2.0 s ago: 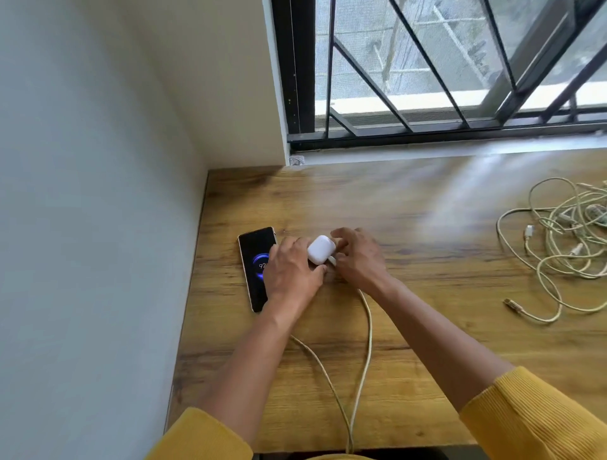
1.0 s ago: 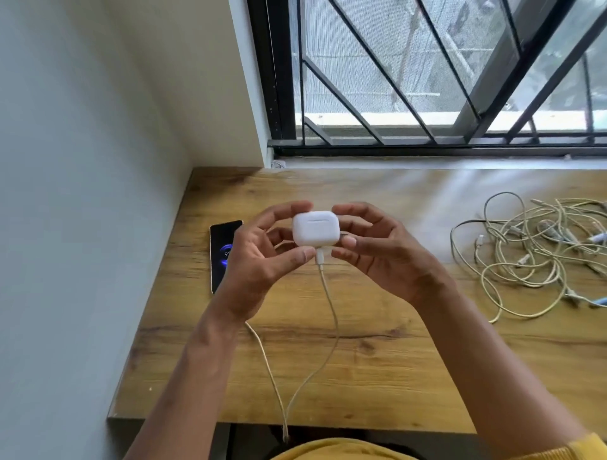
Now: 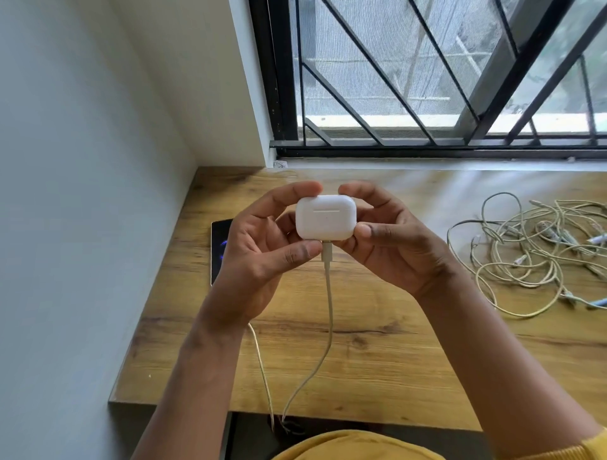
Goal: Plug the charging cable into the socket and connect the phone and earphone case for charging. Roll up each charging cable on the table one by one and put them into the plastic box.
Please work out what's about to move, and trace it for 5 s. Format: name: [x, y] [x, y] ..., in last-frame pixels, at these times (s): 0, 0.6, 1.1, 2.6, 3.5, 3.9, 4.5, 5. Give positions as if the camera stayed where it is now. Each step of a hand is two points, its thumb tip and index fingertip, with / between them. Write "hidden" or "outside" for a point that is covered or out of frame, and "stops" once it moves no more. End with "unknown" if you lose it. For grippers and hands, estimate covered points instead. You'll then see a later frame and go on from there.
white earphone case: [326, 217] [316, 215] [308, 210] [282, 226] [285, 241] stops
cream earphone charging cable: [330, 337] [324, 338] [319, 330] [316, 320] [311, 327] [316, 316] stops
beige charging cable: [487, 289] [487, 289] [487, 289] [487, 289] [487, 289] [487, 289] [487, 289] [460, 292]
left hand: [318, 245]/[315, 191] [308, 241]/[306, 187] [300, 236]/[298, 185] [280, 241]/[272, 213] [279, 249]/[278, 229] [325, 253]/[327, 234] [424, 293]/[427, 276] [436, 300]/[442, 276]
right hand: [353, 232]/[335, 193] [344, 229]/[325, 191] [333, 224]/[317, 186] [300, 235]/[289, 212] [298, 248]/[295, 222] [342, 251]/[338, 232] [450, 298]/[448, 278] [468, 296]/[465, 293]

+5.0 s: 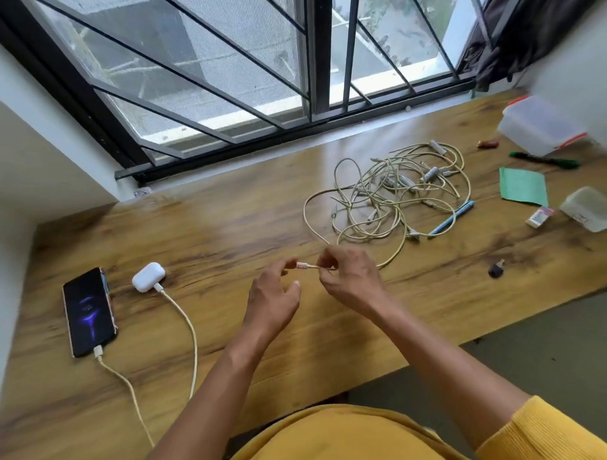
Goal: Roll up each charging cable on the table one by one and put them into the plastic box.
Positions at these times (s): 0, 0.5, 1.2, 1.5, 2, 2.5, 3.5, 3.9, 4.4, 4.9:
beige charging cable: [318, 267] [312, 218] [368, 220] [397, 185] [405, 162] [393, 163] [316, 116] [341, 135] [438, 145] [359, 223]
left hand: [297, 282]/[299, 258] [308, 235]/[307, 222] [337, 215]/[343, 245] [358, 178]/[354, 201] [427, 104]/[422, 119] [346, 134]/[353, 117] [355, 90]/[366, 81] [363, 152]/[357, 125] [372, 142]/[356, 128] [293, 139]/[292, 124]
right hand: [323, 268]/[319, 267] [317, 206]/[296, 190] [387, 149]/[393, 161] [438, 116]/[445, 126] [394, 157]/[385, 134] [361, 131]/[359, 149] [375, 136]/[367, 131] [385, 98]/[377, 105] [390, 73]/[369, 75] [373, 117]/[366, 115]

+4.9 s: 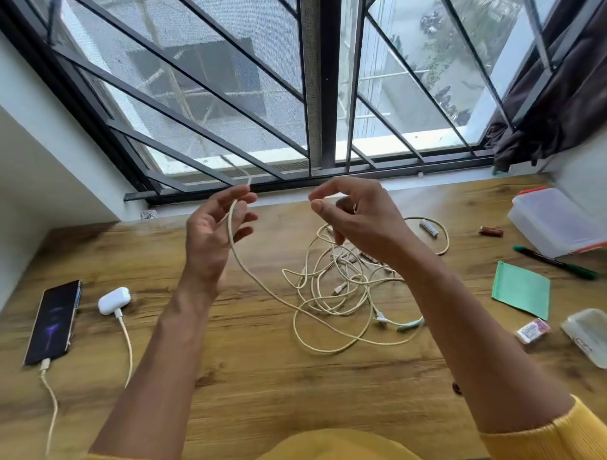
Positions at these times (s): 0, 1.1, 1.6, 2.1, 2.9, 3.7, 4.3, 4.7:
beige charging cable: [289, 305] [314, 246] [320, 249] [283, 278] [307, 250] [287, 283] [304, 230] [314, 218]
left hand: [244, 208]/[247, 193] [323, 258]/[340, 266] [324, 265]/[337, 266] [297, 285]/[280, 282] [298, 264]/[313, 273] [303, 262]/[292, 268] [291, 240]/[302, 241] [301, 239]/[315, 262]
right hand: [315, 204]/[313, 199] [335, 182]/[308, 176] [328, 191]/[291, 204] [295, 273]/[306, 319] [320, 224]/[293, 237] [289, 292]/[304, 326] [311, 224]/[286, 238] [334, 192]/[295, 190]

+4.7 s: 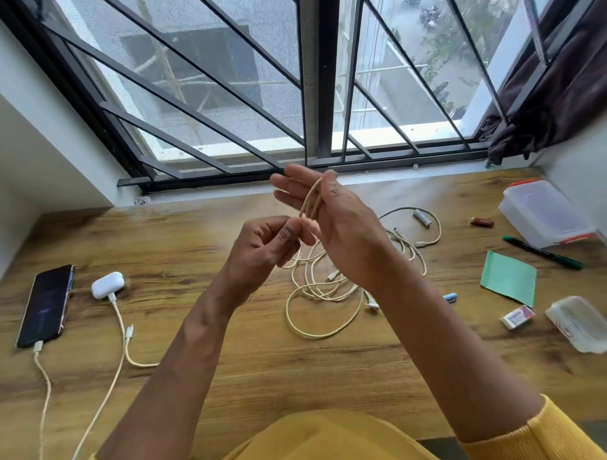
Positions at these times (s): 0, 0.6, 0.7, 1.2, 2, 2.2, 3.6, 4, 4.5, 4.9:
beige charging cable: [309, 201] [318, 242] [309, 261] [306, 221] [319, 198] [315, 205] [319, 203] [306, 265] [302, 262] [302, 243]
left hand: [296, 222]/[309, 245] [295, 221]/[303, 246] [299, 220]/[298, 247] [288, 219]/[299, 226] [305, 248]/[316, 237] [303, 241]/[304, 244] [302, 252]/[310, 256] [283, 255]/[274, 263] [277, 245]/[278, 233] [273, 225]/[286, 223]
right hand: [329, 175]/[290, 173] [305, 222]/[283, 260] [298, 244]/[288, 283] [301, 231]/[292, 249] [331, 167]/[280, 176] [318, 179]/[272, 210] [331, 174]/[281, 188] [297, 243]/[280, 291] [289, 244]/[283, 276] [297, 217]/[272, 234]

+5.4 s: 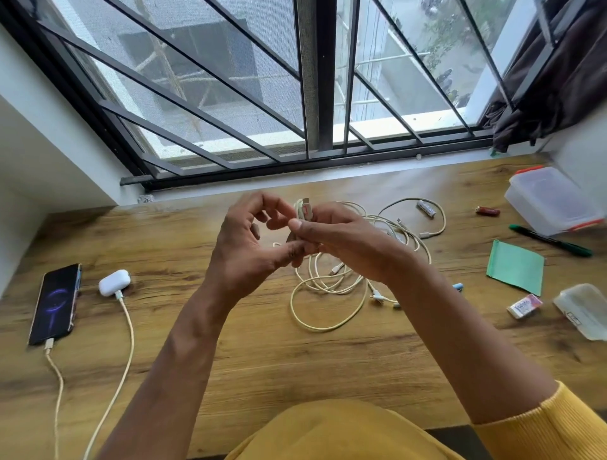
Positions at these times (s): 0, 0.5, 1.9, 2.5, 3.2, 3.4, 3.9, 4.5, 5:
beige charging cable: [303, 214] [305, 240] [288, 224] [285, 220] [257, 196] [273, 203] [279, 210] [290, 221] [289, 224]
left hand: [312, 247]/[291, 216] [293, 219]/[295, 223] [278, 204]/[284, 227] [276, 202]/[277, 216] [241, 181]/[249, 194] [257, 188]/[265, 200] [268, 196]/[278, 206] [279, 209]/[283, 220] [279, 211]/[285, 218]
right hand: [293, 226]/[284, 235] [297, 246]/[276, 253] [299, 217]/[289, 212] [292, 218]/[303, 208] [297, 223]/[293, 239] [299, 221]/[296, 224] [295, 226]/[284, 211] [308, 219]/[309, 208] [291, 231]/[289, 210]

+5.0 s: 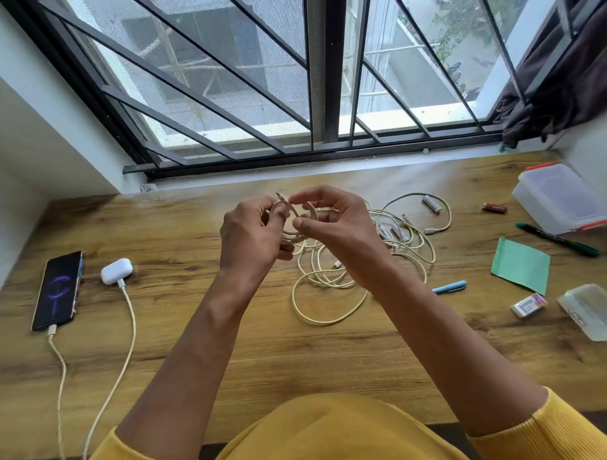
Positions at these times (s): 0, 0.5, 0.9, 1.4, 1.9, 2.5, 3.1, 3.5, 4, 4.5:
beige charging cable: [293, 216] [295, 216] [300, 226] [286, 207] [297, 212] [299, 221] [293, 219] [299, 212] [301, 213] [303, 204]
left hand: [283, 203]/[289, 210] [288, 202]/[297, 210] [291, 208]/[291, 230] [273, 188]/[277, 199] [289, 192]/[295, 196] [289, 202]/[292, 215] [279, 201]/[286, 213] [292, 200]/[289, 214] [300, 202]/[300, 214] [284, 196]/[300, 200]
right hand: [295, 224]/[294, 203] [292, 202]/[308, 199] [299, 197]/[309, 195] [328, 194]/[337, 189] [316, 211]/[310, 204] [321, 212]/[318, 199] [310, 216]/[309, 212] [320, 211]/[321, 195] [318, 218]/[331, 208] [326, 205]/[319, 190]

